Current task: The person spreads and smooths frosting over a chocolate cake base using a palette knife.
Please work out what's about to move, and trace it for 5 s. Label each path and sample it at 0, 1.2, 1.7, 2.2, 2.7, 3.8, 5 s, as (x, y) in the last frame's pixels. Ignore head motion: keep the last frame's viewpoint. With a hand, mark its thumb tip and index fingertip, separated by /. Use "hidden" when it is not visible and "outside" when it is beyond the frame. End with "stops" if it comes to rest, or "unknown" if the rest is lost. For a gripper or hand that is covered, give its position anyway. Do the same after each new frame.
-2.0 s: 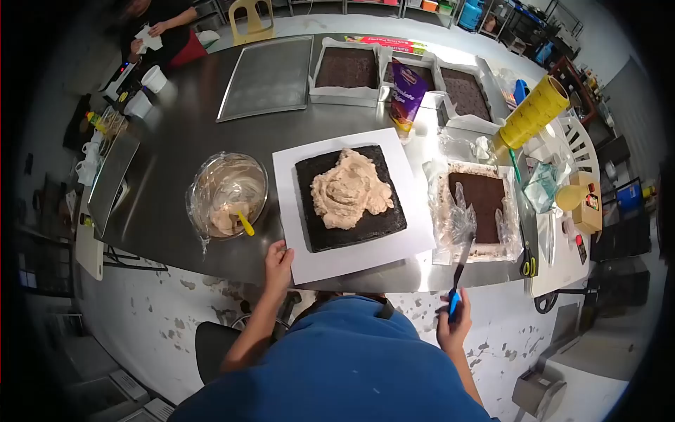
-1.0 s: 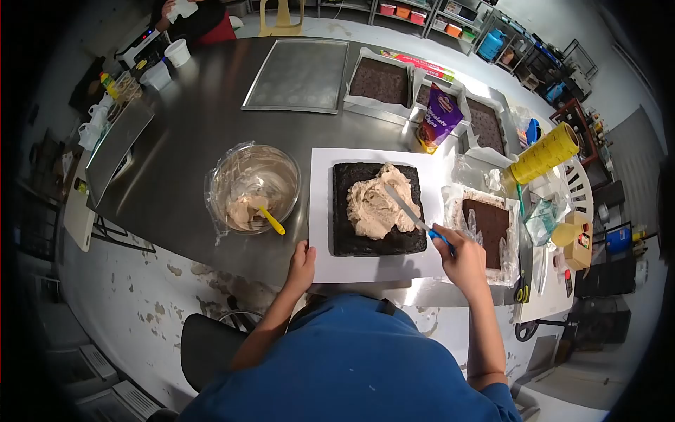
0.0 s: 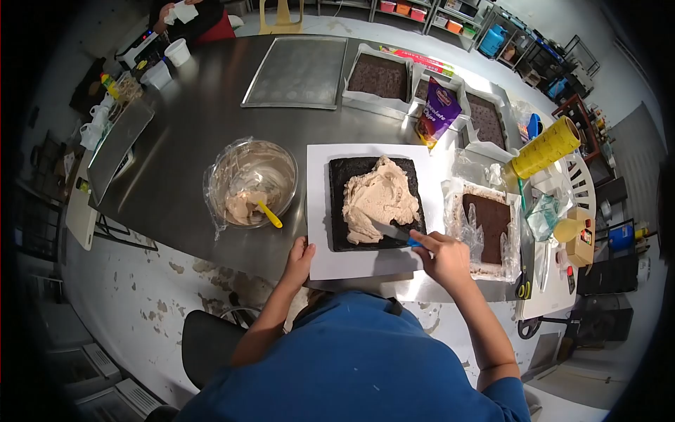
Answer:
palette knife with blue handle: (401, 235) (407, 244) (417, 242) (407, 246) (423, 229) (427, 226) (403, 205)
left hand: (313, 245)/(315, 239) (269, 218)/(260, 206) (290, 213)/(291, 206) (317, 265)/(308, 249) (340, 278)/(329, 254) (347, 282)/(337, 258) (342, 281)/(334, 257)
right hand: (416, 249)/(415, 235) (423, 270)/(429, 257) (434, 269)/(439, 255) (419, 271)/(425, 258) (435, 255)/(442, 241) (441, 248)/(445, 238) (422, 222)/(423, 213)

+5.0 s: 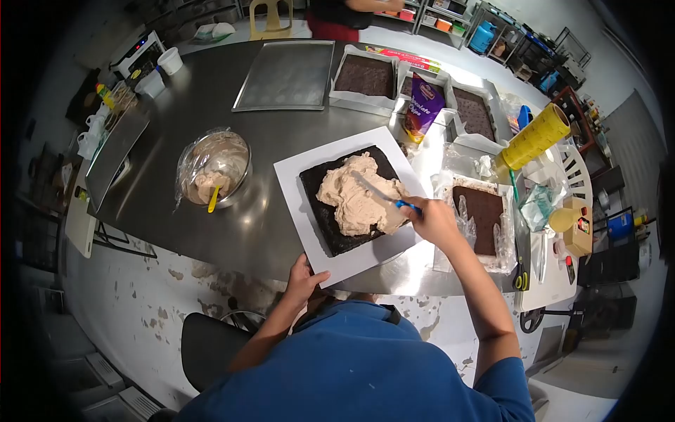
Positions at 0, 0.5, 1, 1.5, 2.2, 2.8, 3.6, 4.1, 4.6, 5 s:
palette knife with blue handle: (386, 196) (388, 218) (392, 221) (385, 192) (366, 240) (371, 245) (387, 224) (387, 225) (405, 221) (381, 243)
left hand: (329, 274)/(321, 251) (329, 273)/(322, 252) (332, 275)/(323, 252) (331, 274)/(323, 251) (333, 274)/(322, 252) (340, 277)/(328, 257) (354, 289)/(348, 261) (290, 228)/(292, 222) (292, 255)/(286, 243) (322, 284)/(319, 264)
right hand: (406, 212)/(407, 203) (409, 236)/(412, 222) (407, 243)/(412, 230) (408, 208)/(410, 197) (387, 261)/(389, 245) (394, 265)/(392, 250) (400, 244)/(403, 233) (402, 244)/(407, 234) (422, 241)/(426, 232) (399, 267)/(402, 253)

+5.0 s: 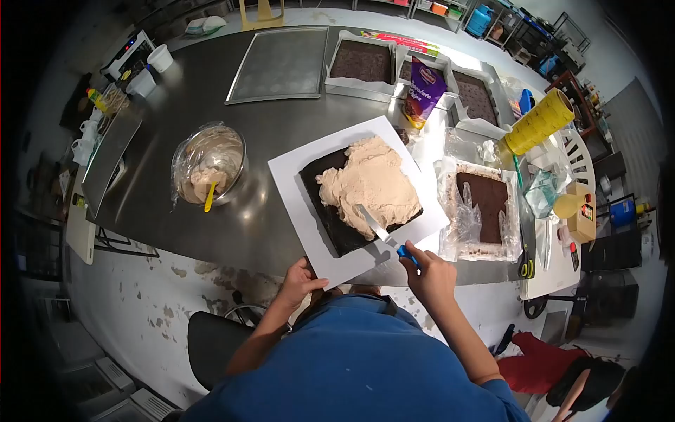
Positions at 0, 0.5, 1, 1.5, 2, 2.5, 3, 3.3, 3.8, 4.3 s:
palette knife with blue handle: (386, 236) (401, 233) (409, 226) (426, 210) (413, 220) (412, 214) (414, 218) (407, 230) (417, 216) (426, 227)
left hand: (327, 281)/(322, 260) (327, 262)/(322, 250) (328, 264)/(323, 251) (334, 265)/(328, 253) (337, 267)/(332, 256) (341, 266)/(338, 261) (339, 263)/(337, 257) (340, 262)/(338, 256) (350, 267)/(347, 260) (277, 241)/(287, 234)
right hand: (405, 261)/(408, 247) (422, 252)/(424, 239) (428, 248)/(430, 234) (440, 231)/(446, 220) (427, 243)/(431, 231) (432, 236)/(434, 223) (432, 237)/(433, 225) (429, 246)/(430, 234) (433, 239)/(435, 226) (443, 253)/(447, 242)

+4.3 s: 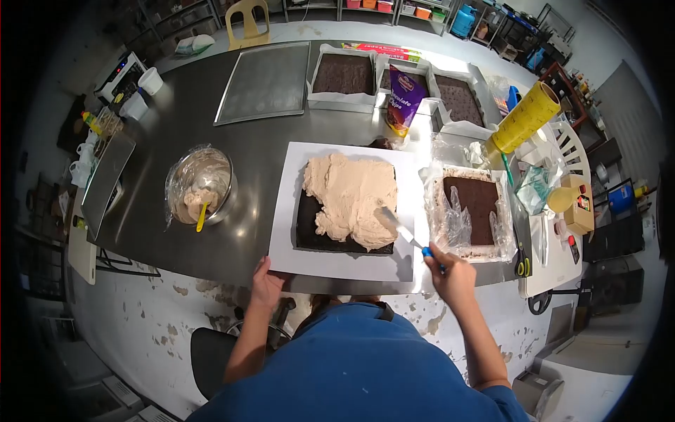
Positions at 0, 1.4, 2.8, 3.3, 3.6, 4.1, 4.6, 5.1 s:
palette knife with blue handle: (409, 235) (406, 231) (386, 202) (371, 208) (361, 184) (356, 167) (345, 181) (356, 200)
left hand: (266, 257)/(276, 249) (308, 280)/(306, 268) (327, 288)/(322, 272) (323, 285)/(319, 271) (317, 282)/(315, 270) (293, 266)/(291, 256) stops
right hand: (427, 260)/(431, 249) (420, 257)/(424, 242) (412, 222)/(409, 214) (401, 220)/(392, 209) (385, 195)/(384, 189) (381, 175)/(377, 166) (372, 192)/(362, 179) (386, 202)/(378, 195)

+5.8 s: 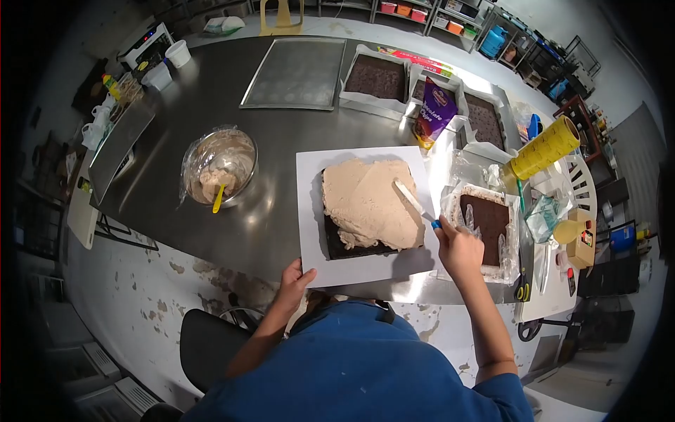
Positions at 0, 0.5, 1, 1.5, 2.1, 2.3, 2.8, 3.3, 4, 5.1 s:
palette knife with blue handle: (421, 209) (416, 226) (408, 234) (399, 240) (401, 215) (378, 209) (371, 220) (365, 233) (385, 216) (366, 208)
left hand: (315, 269)/(314, 258) (345, 284)/(343, 271) (344, 268)/(339, 259) (347, 269)/(342, 262) (313, 252)/(317, 245) (317, 269)/(323, 259) (300, 256)/(305, 249) (297, 253)/(302, 246) (296, 251)/(301, 243) (323, 271)/(320, 255)
right hand: (441, 231)/(441, 219) (431, 249)/(432, 236) (428, 255)/(427, 240) (423, 257)/(420, 244) (423, 234)/(423, 219) (404, 220)/(401, 206) (399, 223)/(389, 209) (393, 242)/(385, 225) (414, 233)/(409, 218) (393, 224)/(389, 209)

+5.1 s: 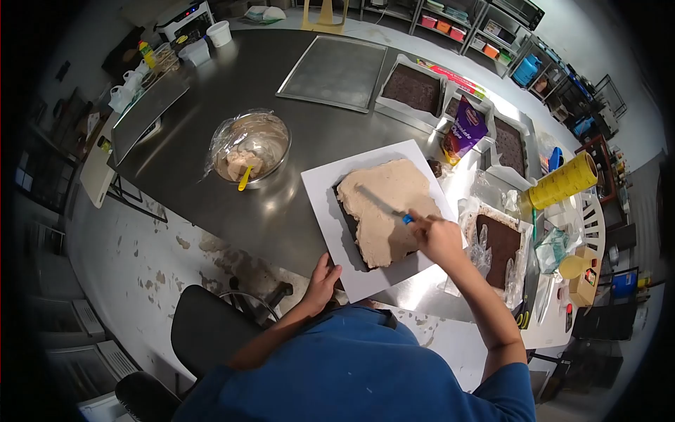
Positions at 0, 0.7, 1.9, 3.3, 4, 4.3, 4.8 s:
palette knife with blue handle: (391, 210) (380, 181) (383, 208) (386, 202) (381, 230) (393, 207) (404, 191)
left hand: (339, 265)/(338, 250) (327, 250)/(328, 236) (320, 240)/(322, 229) stops
right hand: (414, 229)/(412, 215) (402, 195)/(399, 179) (410, 217)/(403, 204) (412, 213)/(407, 200) (412, 230)/(403, 218) (427, 219)/(415, 206) (429, 212)/(425, 196)

